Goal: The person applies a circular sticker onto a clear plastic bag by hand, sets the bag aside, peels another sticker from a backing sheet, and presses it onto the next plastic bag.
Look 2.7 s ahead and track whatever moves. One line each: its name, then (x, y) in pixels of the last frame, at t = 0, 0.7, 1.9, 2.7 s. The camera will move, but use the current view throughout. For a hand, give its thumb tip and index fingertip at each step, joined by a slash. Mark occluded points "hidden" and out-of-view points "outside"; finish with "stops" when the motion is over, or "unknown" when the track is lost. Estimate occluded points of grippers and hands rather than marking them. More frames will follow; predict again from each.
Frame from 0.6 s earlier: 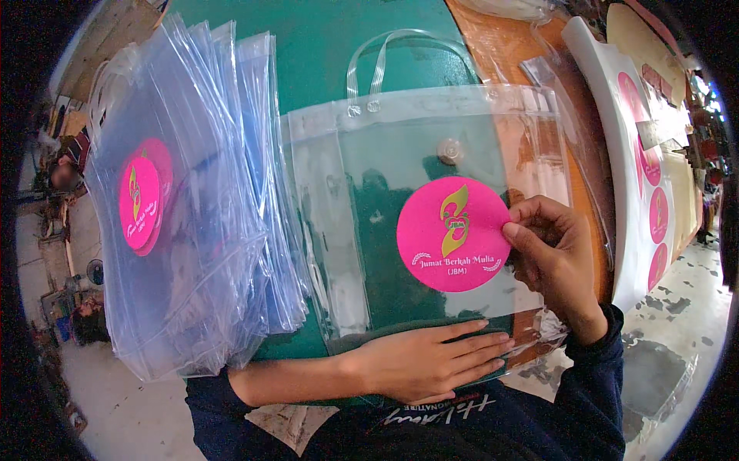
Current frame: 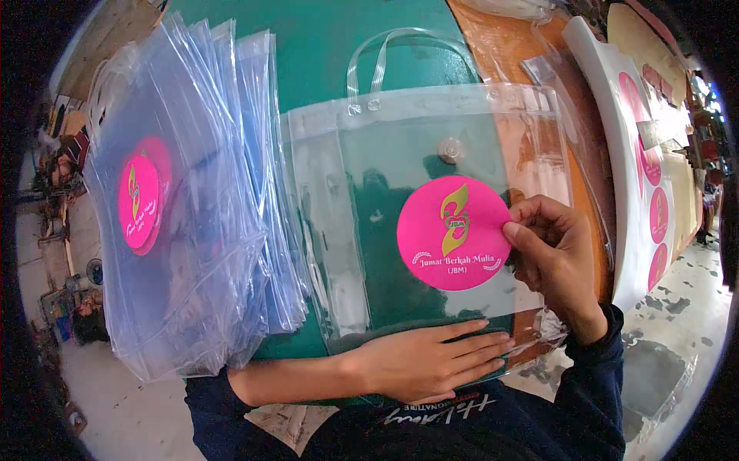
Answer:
left hand: (454, 396)/(501, 357) (447, 373)/(479, 353) (372, 278)/(414, 222) (397, 296)/(415, 263)

